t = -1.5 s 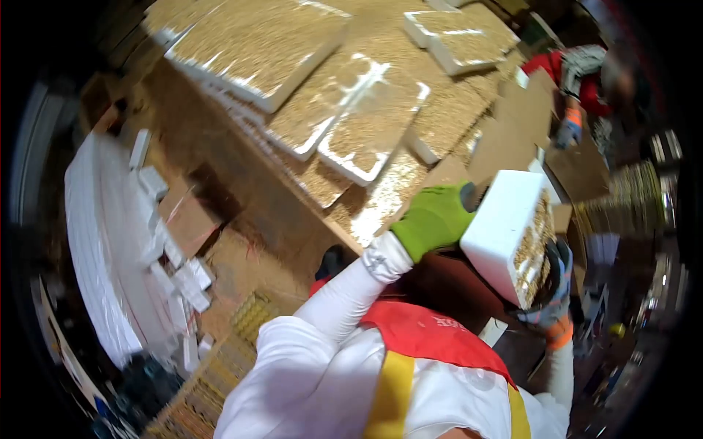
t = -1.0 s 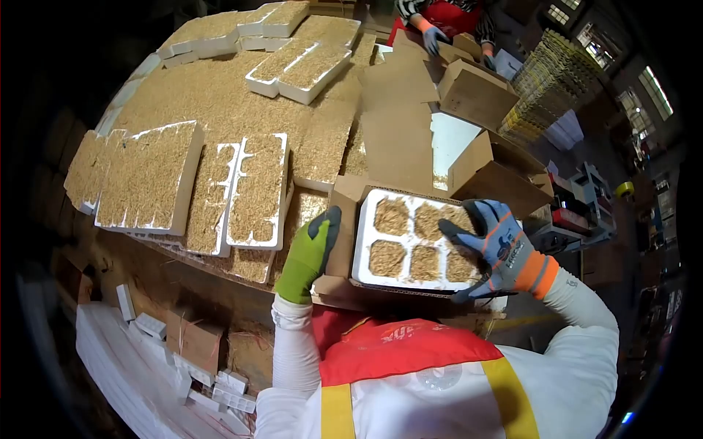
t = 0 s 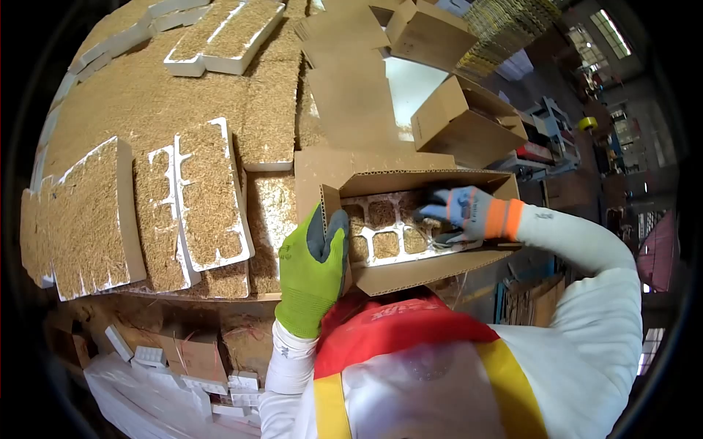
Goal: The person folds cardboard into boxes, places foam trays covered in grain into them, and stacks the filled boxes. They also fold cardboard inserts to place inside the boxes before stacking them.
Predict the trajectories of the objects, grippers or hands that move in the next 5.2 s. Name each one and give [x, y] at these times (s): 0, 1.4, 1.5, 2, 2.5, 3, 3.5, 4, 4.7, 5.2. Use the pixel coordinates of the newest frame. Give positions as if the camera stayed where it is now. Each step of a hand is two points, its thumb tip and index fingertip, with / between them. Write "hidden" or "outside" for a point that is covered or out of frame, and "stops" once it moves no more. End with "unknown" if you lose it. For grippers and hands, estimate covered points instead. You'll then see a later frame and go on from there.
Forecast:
white foam tray with grain: [211, 194] [211, 194] [211, 194] [211, 194] [209, 194] [209, 193] [482, 174] [431, 230] [424, 221] [424, 221]
brown cardboard box: [415, 230] [414, 233] [412, 229] [406, 212] stops
brown cardboard insert sheet: [357, 104] [357, 104] [357, 104] [357, 104] [357, 104] [357, 104] [357, 104] [357, 104] [373, 114] [375, 111]
handful of grain: hidden [322, 88] [372, 94] [371, 222] hidden hidden hidden hidden hidden hidden
left hand: [336, 228]/[322, 209] [329, 228]/[314, 210] [330, 221]/[319, 203] [255, 229]/[243, 213] [236, 255]/[177, 273] [228, 268]/[208, 267] [391, 239]/[371, 177] [363, 210]/[356, 173] [351, 122]/[386, 104] [368, 90]/[381, 79]
right hand: [448, 240]/[423, 208] [322, 117]/[308, 81] [373, 135]/[334, 85] [407, 240]/[376, 217] [354, 174]/[327, 151] [194, 128]/[205, 97] [591, 175]/[585, 148] [505, 224]/[518, 211] [507, 230]/[515, 223] [488, 242]/[477, 216]

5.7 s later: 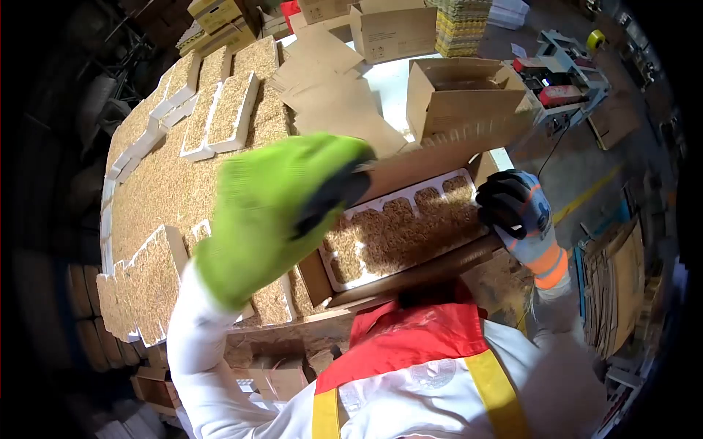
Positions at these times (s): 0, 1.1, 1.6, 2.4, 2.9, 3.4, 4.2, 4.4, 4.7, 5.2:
brown cardboard box: [401, 230] [402, 231] [407, 238] [395, 243] [380, 239] [438, 13] [444, 57] [437, 55] [390, 43] [439, 53]
brown cardboard insert sheet: [439, 148] [420, 220] [423, 228] [391, 249] [370, 245] [419, 13] hidden hidden hidden hidden
left hand: [344, 193]/[357, 151] [388, 256]/[398, 215] [386, 269]/[382, 250] [323, 287]/[292, 254] [320, 274]/[315, 272] [383, 32]/[382, 36] [394, 84]/[393, 65] [386, 82]/[384, 60] [368, 96]/[363, 70] [392, 82]/[392, 57]
right hand: [486, 215]/[487, 199] [494, 197]/[498, 170] [499, 203]/[495, 172] [434, 258]/[380, 229] [462, 204]/[454, 192] [509, 33]/[499, 31] [500, 78]/[494, 70] [490, 84]/[483, 72] [472, 92]/[464, 85] [542, 79]/[532, 74]

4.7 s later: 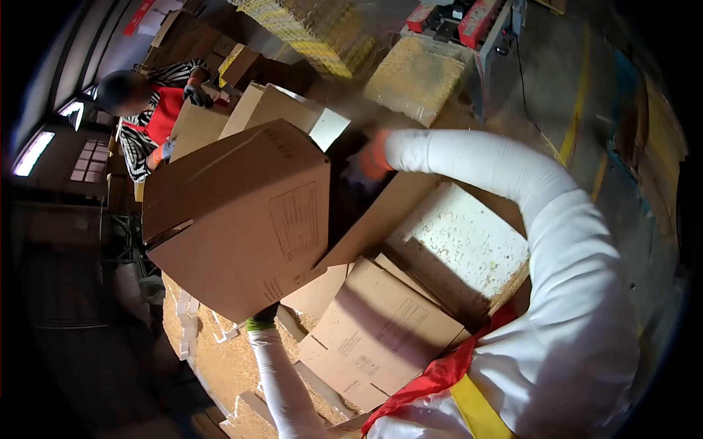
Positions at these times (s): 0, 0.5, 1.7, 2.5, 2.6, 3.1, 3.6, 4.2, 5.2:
brown cardboard box: [247, 219] [286, 192] [310, 146] stops
brown cardboard box: [376, 335] [376, 335] [376, 335] [366, 363] [350, 390] [316, 429] [319, 413] [303, 434] [338, 403]
left hand: [273, 281]/[252, 265] [272, 272]/[251, 253] [309, 274]/[309, 265] [370, 416]/[337, 408] outside/[322, 431] [307, 435]/[276, 433] outside [293, 437]/[278, 428] outside/[305, 436]
right hand: [357, 183]/[347, 176] [410, 109]/[396, 105] [433, 127]/[431, 115] [435, 327]/[439, 296] [418, 363]/[421, 326] [304, 417]/[292, 396] [289, 406]/[267, 391] [314, 426]/[288, 406] [372, 326]/[363, 309]

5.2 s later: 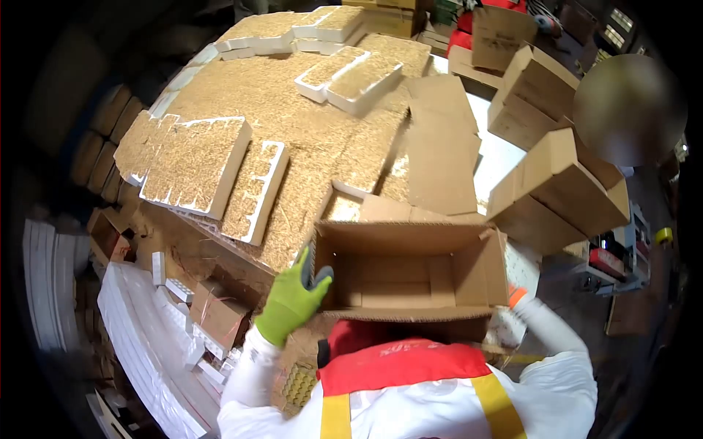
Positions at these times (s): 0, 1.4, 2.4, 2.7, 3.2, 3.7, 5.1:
white foam tray with grain: [368, 150] [435, 266] [399, 278] [389, 278] [386, 278] [386, 278] hidden
white foam tray with grain: [255, 191] [255, 191] [255, 191] [255, 191] [257, 194] [288, 171] [407, 288]
brown cardboard box: [409, 269] [420, 339] [420, 283] [418, 273] [436, 266] [436, 266] [407, 314]
left hand: [327, 279]/[307, 248] [317, 265]/[323, 257] [341, 265]/[328, 241] [329, 268]/[320, 248] [240, 238]/[225, 246] [218, 235]/[212, 218] [364, 229]/[365, 216]
right hand: [485, 260]/[482, 245] [490, 274]/[465, 228] [435, 273]/[431, 258] [407, 274]/[389, 264] [257, 156]/[264, 139] [332, 114]/[344, 114] [445, 194]/[478, 178]

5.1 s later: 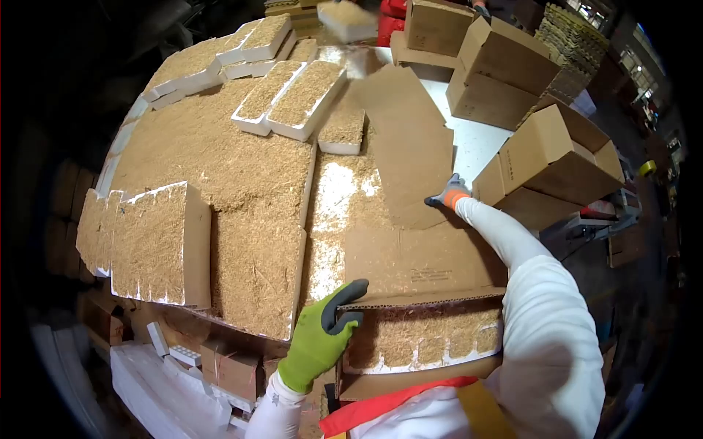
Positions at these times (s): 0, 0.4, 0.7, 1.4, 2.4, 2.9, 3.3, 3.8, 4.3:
brown cardboard box: [560, 154] [560, 154] [560, 154] [560, 154] [560, 154] [560, 154] [560, 154] [560, 154] [555, 178]
brown cardboard box: [423, 340] [431, 319] [432, 311] [431, 326] [413, 312] [431, 208] [567, 100] [572, 109] [587, 119]
brown cardboard insert sheet: [415, 181] [468, 140] [453, 349] [431, 323] [432, 362] [417, 213] [607, 88] hidden hidden
small grey cardboard sheet: hidden [461, 201] [462, 155] stops
left hand: [367, 314]/[360, 286] [361, 308]/[361, 278] [353, 307]/[357, 268] [354, 332]/[365, 296] [364, 335]/[356, 319] [308, 209]/[312, 194] [555, 96]/[550, 79] [567, 87]/[554, 65] [562, 134]/[544, 142]
right hand: [427, 202]/[457, 174] [515, 163]/[523, 124] [542, 322]/[537, 320] [484, 322]/[476, 316] [474, 369]/[464, 355] [571, 204]/[556, 189] [624, 139]/[615, 132] [618, 180]/[610, 171] [609, 195]/[606, 183]

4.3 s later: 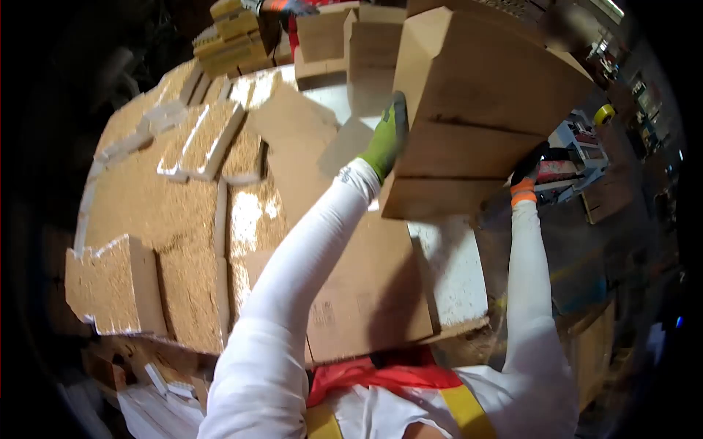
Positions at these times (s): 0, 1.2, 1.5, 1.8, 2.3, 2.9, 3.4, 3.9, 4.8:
brown cardboard box: [461, 154] [459, 145] [459, 145] [459, 145] [463, 152] [449, 145] stops
brown cardboard box: [483, 77] [479, 73] [479, 73] [479, 73] [488, 91] [486, 71] stops
brown cardboard box: [351, 291] [351, 291] [351, 291] [351, 291] [351, 291] [351, 291] [351, 291] [319, 292] [275, 323]
left hand: [408, 106]/[404, 122] [262, 377]/[250, 355] [290, 297]/[266, 250] [396, 200]/[376, 160] [394, 195]/[379, 157] [274, 216]/[272, 210] [275, 233]/[266, 236] [231, 271]/[220, 258] [256, 308]/[242, 269]
right hand: [542, 155]/[537, 142] [432, 251]/[443, 238] [490, 190]/[484, 189] [464, 191]/[476, 190] [472, 195]/[481, 193] [471, 212]/[487, 201] [346, 220]/[366, 214] [394, 244]/[404, 228] [301, 320]/[317, 271]

